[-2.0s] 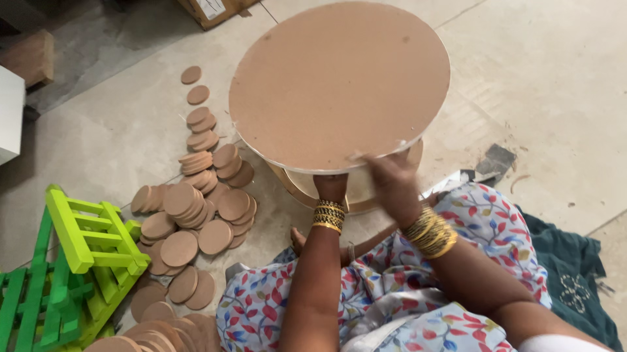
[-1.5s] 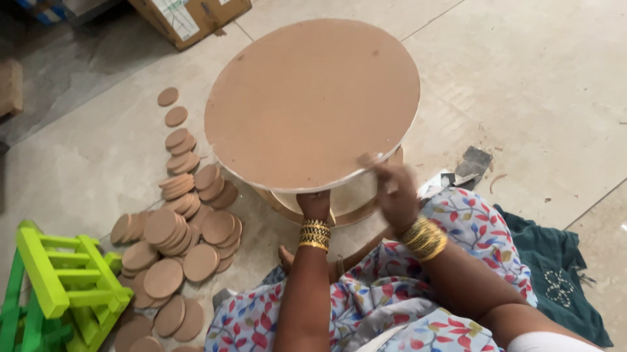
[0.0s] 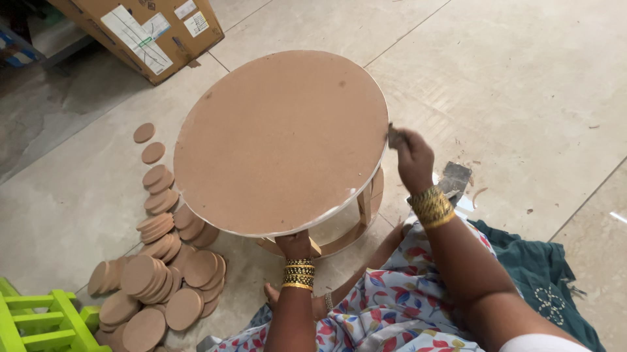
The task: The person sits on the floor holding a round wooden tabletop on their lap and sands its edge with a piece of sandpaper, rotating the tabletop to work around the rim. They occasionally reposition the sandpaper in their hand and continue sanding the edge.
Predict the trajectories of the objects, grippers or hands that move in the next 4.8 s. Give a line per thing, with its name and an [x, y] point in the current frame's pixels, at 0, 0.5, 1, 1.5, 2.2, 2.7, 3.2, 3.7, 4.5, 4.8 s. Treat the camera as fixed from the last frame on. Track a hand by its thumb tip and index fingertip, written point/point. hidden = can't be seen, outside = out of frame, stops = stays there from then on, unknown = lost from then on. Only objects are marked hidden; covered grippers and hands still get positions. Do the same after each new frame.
round wooden table: [281, 146] [283, 141] [285, 138] [285, 138] [288, 138] [289, 135] [287, 135] [283, 142] [288, 150] [300, 137]
small folded gray sandpaper: [395, 137] [396, 125] [379, 182] [363, 186] [338, 207] [362, 182] [399, 171] [413, 170] stops
left hand: [304, 219]/[296, 216] [306, 214]/[299, 211] [310, 212]/[299, 207] [311, 210]/[302, 206] [312, 209]/[306, 208] [312, 207]/[302, 203] [309, 209]/[304, 209] [377, 227]/[335, 206] [326, 224]/[324, 222] [285, 227]/[284, 225]
right hand: [399, 139]/[394, 132] [403, 124]/[400, 117] [391, 188]/[385, 177] [366, 202]/[365, 192] [344, 221]/[341, 211] [366, 195]/[365, 186] [406, 177]/[405, 170] [421, 172]/[419, 167] stops

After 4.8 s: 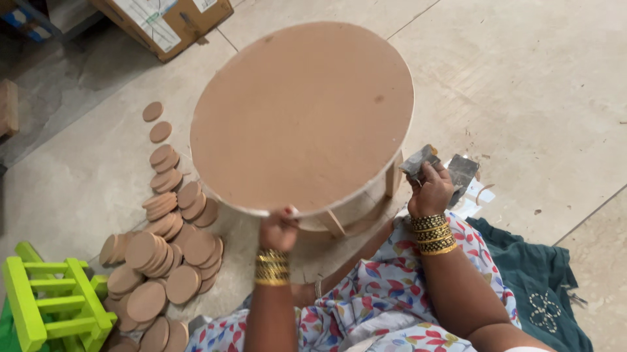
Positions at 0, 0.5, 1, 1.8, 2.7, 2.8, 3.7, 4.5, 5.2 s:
round wooden table: [302, 121] [301, 109] stops
small folded gray sandpaper: [419, 162] [414, 108] [378, 159] [404, 133] [387, 153] [373, 164] [374, 160] [407, 160] [381, 163]
left hand: [283, 211]/[283, 210] [275, 188]/[275, 191] [279, 186]/[278, 191] [287, 184]/[285, 187] [293, 177]/[292, 178] [293, 177]/[291, 178] [289, 178]/[288, 181] stops
right hand: [427, 165]/[427, 159] [419, 116]/[419, 105] [389, 174]/[385, 163] [410, 147]/[408, 134] [387, 166]/[387, 152] [372, 178]/[372, 166] [368, 172]/[380, 155] [408, 159]/[404, 157] [381, 174]/[390, 149]

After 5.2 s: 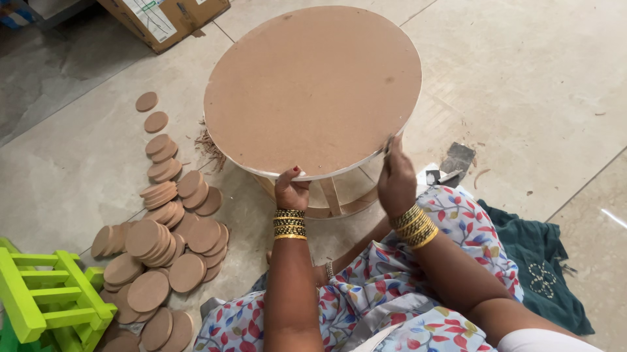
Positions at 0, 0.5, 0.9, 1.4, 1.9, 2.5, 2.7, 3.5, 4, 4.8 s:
small folded gray sandpaper: [388, 148] [406, 123] [356, 164] [376, 143] [354, 177] [350, 202] [344, 198] [349, 194] [358, 181] [411, 136]
left hand: [295, 168]/[294, 170] [296, 166]/[295, 168] [295, 165]/[294, 167] [291, 165]/[290, 166] [284, 161]/[286, 164] [343, 203]/[341, 193] [335, 198]/[335, 195] [347, 195]/[346, 188] [351, 193]/[341, 181] [321, 236]/[318, 227]
right hand: [388, 158]/[398, 134] [407, 134]/[413, 119] [362, 178]/[362, 163] [373, 156]/[378, 145] [361, 181]/[357, 172] [354, 196]/[347, 188] [359, 186]/[344, 186] [360, 189]/[351, 178] [366, 181]/[363, 173] [404, 142]/[413, 142]

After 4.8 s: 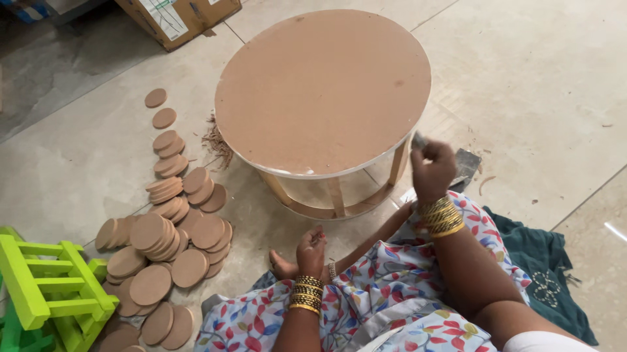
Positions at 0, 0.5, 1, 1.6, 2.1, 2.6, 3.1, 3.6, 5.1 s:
small folded gray sandpaper: [418, 141] [421, 142] [403, 151] [402, 147] [388, 157] [370, 167] [411, 145] [400, 143] [380, 161]
left hand: [323, 237]/[321, 229] [329, 233]/[326, 223] [329, 231]/[326, 223] [329, 232]/[328, 225] [336, 231]/[335, 225] stops
right hand: [411, 146]/[420, 146] [414, 145]/[424, 143] [398, 153]/[408, 155] [392, 151]/[403, 149] [380, 163]/[391, 160] [377, 165]/[386, 161] [396, 150]/[406, 150] [389, 153]/[399, 150] [373, 163]/[382, 163]

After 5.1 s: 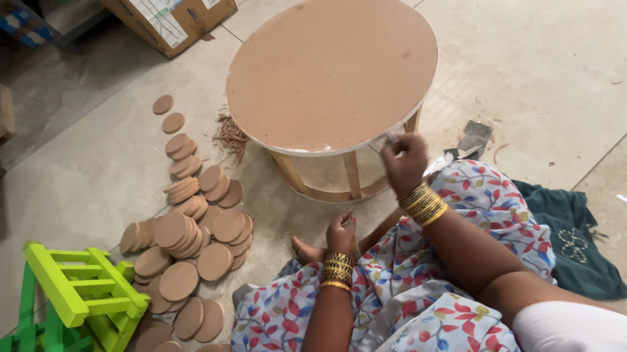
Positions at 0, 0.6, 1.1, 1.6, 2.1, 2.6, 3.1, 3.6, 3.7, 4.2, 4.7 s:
round wooden table: [331, 76] [331, 76] [328, 81] [322, 89] [315, 101] [315, 99] [316, 99] stops
small folded gray sandpaper: [392, 139] [372, 149] [424, 124] [428, 129] [427, 104] [427, 122] [439, 110] [422, 123] [436, 102] [393, 149] [399, 140]
left hand: [353, 218]/[351, 212] [339, 226]/[337, 219] [355, 183]/[320, 172] [335, 169]/[334, 178] [306, 191]/[291, 180] [307, 181]/[298, 178] [307, 178]/[298, 174] [308, 178]/[297, 174] [307, 178]/[297, 173] [306, 176]/[296, 172] [308, 173]/[300, 168]
right hand: [384, 142]/[394, 141] [370, 154]/[375, 142] [428, 125]/[427, 118] [434, 129]/[433, 125] [427, 106]/[430, 96] [427, 121]/[427, 117] [440, 113]/[436, 110] [423, 123]/[426, 115] [433, 102]/[433, 96] [394, 156]/[398, 144] [397, 146]/[403, 135]

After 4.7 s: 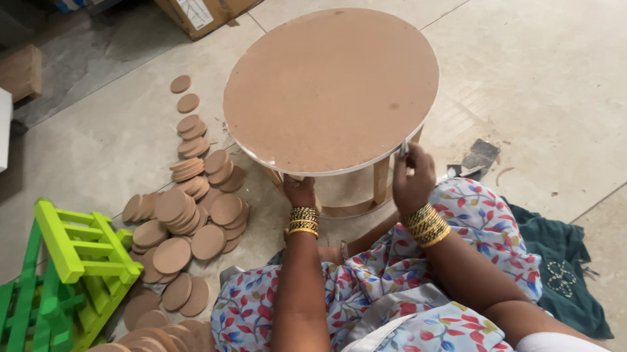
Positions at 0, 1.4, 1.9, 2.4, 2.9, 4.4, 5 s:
round wooden table: [331, 94] [335, 91] [329, 95] [320, 103] [314, 111] stops
small folded gray sandpaper: [404, 149] [374, 167] [417, 142] [424, 127] [426, 116] [422, 132] [426, 130]
left hand: [311, 169]/[304, 163] [315, 170]/[305, 159] [312, 177]/[301, 163] [305, 180]/[300, 178] [297, 186]/[286, 179] stops
right hand: [401, 155]/[408, 145] [376, 171]/[383, 168] [415, 144]/[422, 139] [425, 128]/[432, 124] [425, 120]/[432, 115] [421, 134]/[428, 128] [425, 133]/[432, 127]

